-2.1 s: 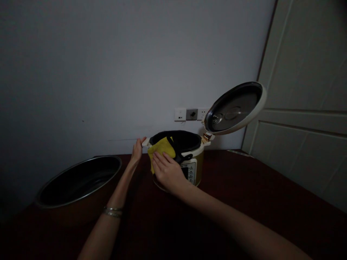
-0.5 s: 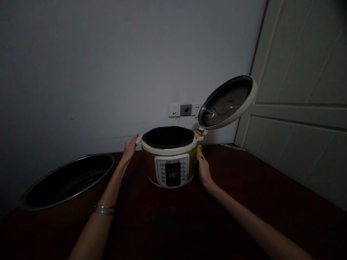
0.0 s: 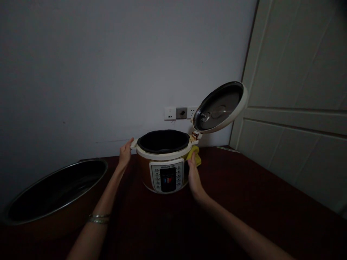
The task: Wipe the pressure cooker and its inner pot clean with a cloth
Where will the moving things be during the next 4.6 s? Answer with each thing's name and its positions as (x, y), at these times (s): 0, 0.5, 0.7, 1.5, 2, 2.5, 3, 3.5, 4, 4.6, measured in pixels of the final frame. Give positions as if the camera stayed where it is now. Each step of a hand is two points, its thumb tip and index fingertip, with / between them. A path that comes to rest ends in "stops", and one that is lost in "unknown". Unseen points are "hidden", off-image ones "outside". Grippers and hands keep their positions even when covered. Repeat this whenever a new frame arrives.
yellow cleaning cloth: (194, 155) (194, 155) (192, 162) (183, 202) (174, 230) (157, 245) (138, 178) (146, 192) (160, 199) (197, 210)
left hand: (131, 141)/(134, 138) (131, 141)/(135, 138) (131, 141)/(135, 138) (130, 140)/(134, 138) (131, 159)/(134, 163) (154, 224)/(154, 220) (143, 173)/(139, 175) (153, 188)/(149, 189) (166, 205)/(163, 193) (191, 216)/(195, 196)
right hand: (189, 158)/(193, 152) (194, 155)/(185, 154) (192, 152)/(185, 154) (186, 201)/(184, 196) (188, 215)/(178, 212) (181, 224)/(172, 216) (201, 189)/(198, 176) (193, 184)/(190, 169) (192, 185)/(192, 169) (197, 188)/(190, 184)

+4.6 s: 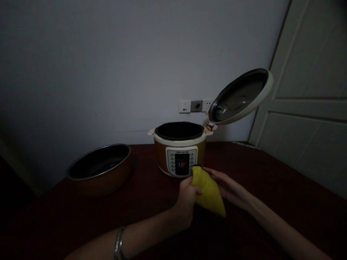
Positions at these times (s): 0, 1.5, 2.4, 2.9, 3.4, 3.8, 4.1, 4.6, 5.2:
yellow cleaning cloth: (208, 191) (178, 161) (175, 170) (183, 173) (193, 171) (215, 165) (209, 157) (199, 177) (194, 194)
left hand: (202, 194)/(207, 179) (151, 132)/(150, 127) stops
right hand: (209, 173)/(202, 170) (180, 167)/(175, 163) (175, 173)/(171, 171) (186, 177)/(179, 174) (197, 174)/(190, 168) (213, 163)/(211, 159) (209, 152)/(209, 151) (199, 172)/(200, 172) (197, 186)/(193, 182)

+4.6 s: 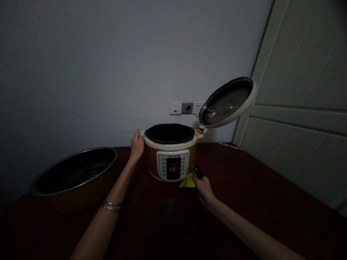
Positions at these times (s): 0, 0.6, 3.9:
yellow cleaning cloth: (190, 180) (186, 198) (202, 194)
hinged pressure cooker lid: (227, 103) (227, 103) (190, 104)
right hand: (190, 176)/(191, 175) (189, 191)/(185, 187) (195, 88)/(194, 97)

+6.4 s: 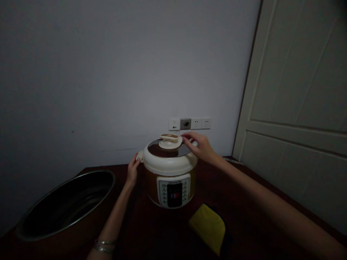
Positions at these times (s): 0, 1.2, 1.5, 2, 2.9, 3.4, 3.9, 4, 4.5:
yellow cleaning cloth: (209, 227) (203, 137) (187, 136) (194, 150) (185, 160) (196, 164) (193, 164) (196, 154) (198, 147)
left hand: (139, 157)/(138, 153) (149, 149)/(147, 142) stops
right hand: (183, 141)/(180, 139) (204, 137)/(205, 129) (184, 137)/(185, 140) (184, 156)/(182, 148) (169, 171)/(178, 152) (184, 170)/(196, 157) (182, 169)/(194, 155) (185, 164)/(192, 150) (198, 139)/(193, 145)

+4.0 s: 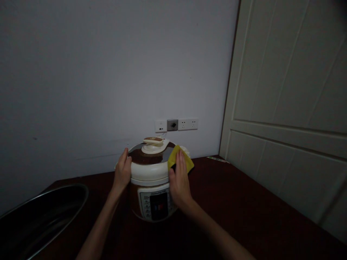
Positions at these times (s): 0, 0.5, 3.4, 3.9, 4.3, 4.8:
yellow cleaning cloth: (181, 159) (185, 150) (188, 155) (178, 144) (182, 151) (189, 157)
right hand: (169, 171)/(177, 154) (185, 141)/(180, 147) (186, 148)/(182, 151) (178, 142)/(176, 147) (182, 156)/(179, 148) (192, 162)/(185, 158)

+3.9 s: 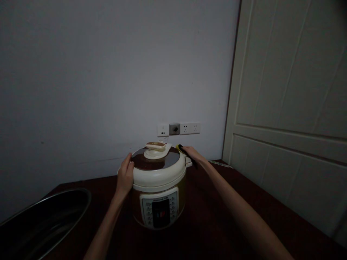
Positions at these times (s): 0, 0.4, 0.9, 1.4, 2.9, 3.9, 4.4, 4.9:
yellow cleaning cloth: (181, 149) (184, 156) (191, 162) (188, 149) hidden (179, 195) (141, 210) (124, 158)
left hand: (132, 162)/(131, 154) (132, 162)/(131, 154) (132, 162)/(131, 154) (132, 161)/(132, 154) (133, 161)/(134, 153) (129, 167)/(132, 154) (137, 214)/(138, 200) (125, 160)/(127, 157)
right hand: (180, 147)/(178, 152) (185, 161)/(181, 153) (195, 168)/(187, 163) (187, 146)/(187, 149) unknown

